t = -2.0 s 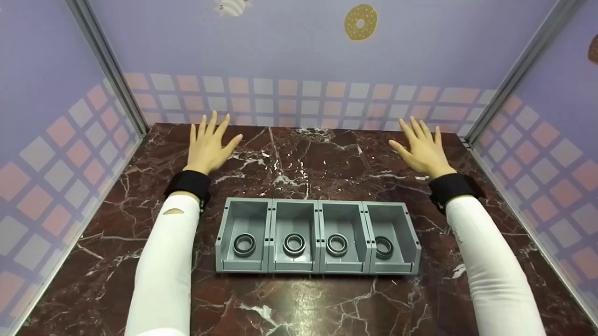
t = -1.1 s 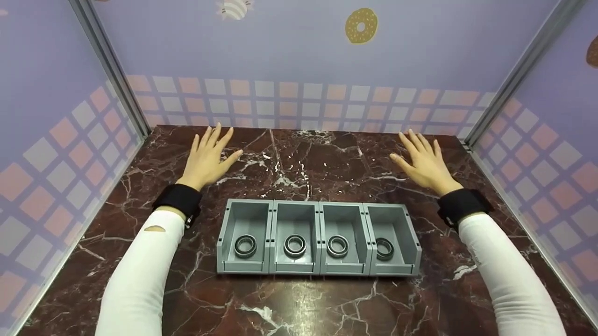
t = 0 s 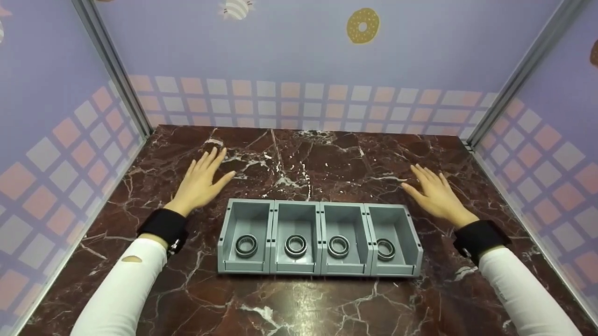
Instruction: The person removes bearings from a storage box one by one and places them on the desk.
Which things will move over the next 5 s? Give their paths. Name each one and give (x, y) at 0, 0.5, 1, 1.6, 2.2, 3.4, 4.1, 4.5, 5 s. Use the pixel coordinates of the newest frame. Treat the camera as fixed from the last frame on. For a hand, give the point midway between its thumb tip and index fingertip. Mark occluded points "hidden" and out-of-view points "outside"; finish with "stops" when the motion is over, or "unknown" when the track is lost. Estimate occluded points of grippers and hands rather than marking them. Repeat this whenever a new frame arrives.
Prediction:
right hand: (404, 172) (404, 184) (403, 195) (403, 205) (404, 216) (401, 222) (402, 224) stops

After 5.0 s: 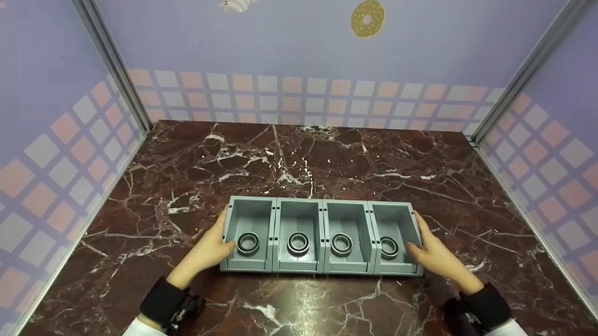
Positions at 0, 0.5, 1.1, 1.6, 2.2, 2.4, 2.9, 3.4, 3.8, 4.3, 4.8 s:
gray four-compartment storage box: (321, 236) (322, 236) (322, 236) (322, 232) (322, 226) (323, 223) (323, 219) (323, 215) (324, 212) (323, 209) (324, 204)
black and silver ring bearing: (388, 246) (388, 246) (388, 246) (387, 242) (387, 237) (387, 235) (386, 230) (385, 227) (385, 223) (384, 220) (383, 216)
left hand: (227, 220) (226, 221) (227, 219) (228, 215) (230, 209) (231, 207) (233, 203) (234, 198) (234, 195) (236, 192) (238, 187)
right hand: (409, 224) (409, 223) (408, 223) (408, 220) (407, 214) (407, 213) (405, 208) (405, 204) (404, 201) (403, 197) (401, 194)

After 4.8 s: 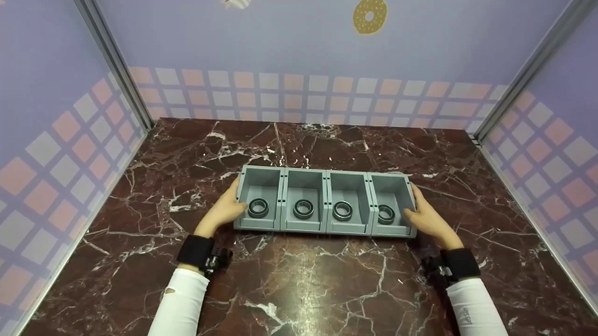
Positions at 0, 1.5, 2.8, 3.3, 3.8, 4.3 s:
gray four-compartment storage box: (325, 202) (323, 189) (322, 180) stops
black and silver ring bearing: (385, 214) (381, 199) (379, 191) stops
left hand: (239, 185) (240, 173) (241, 166) stops
right hand: (403, 192) (399, 178) (396, 170) stops

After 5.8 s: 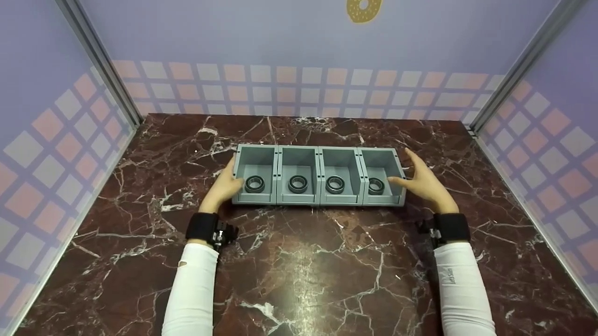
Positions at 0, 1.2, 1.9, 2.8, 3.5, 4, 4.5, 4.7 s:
right hand: (395, 159) (380, 162) (369, 169) (366, 176) (367, 181) (368, 184) stops

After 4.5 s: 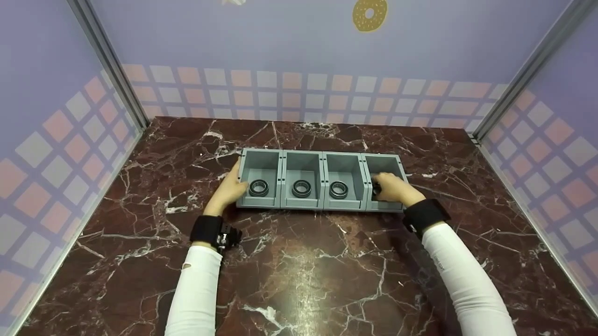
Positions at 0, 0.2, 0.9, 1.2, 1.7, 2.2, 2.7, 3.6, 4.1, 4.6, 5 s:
black and silver ring bearing: (377, 189) (377, 189) (377, 188) (377, 188) (377, 187) (379, 184) (382, 182) (385, 182) (389, 188) (393, 194) (397, 201)
right hand: (374, 190) (374, 190) (374, 190) (373, 190) (372, 189) (370, 185) (372, 181) (374, 181) (379, 187) (382, 193) (385, 199)

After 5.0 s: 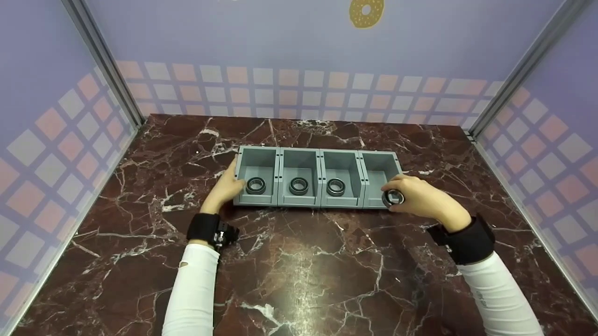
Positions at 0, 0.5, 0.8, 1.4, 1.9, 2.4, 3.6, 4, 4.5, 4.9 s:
black and silver ring bearing: (394, 198) (397, 207) (398, 213) (398, 224) (397, 234) (397, 244) (392, 253) stops
right hand: (382, 196) (385, 205) (385, 213) (385, 225) (385, 234) (383, 244) (382, 254) stops

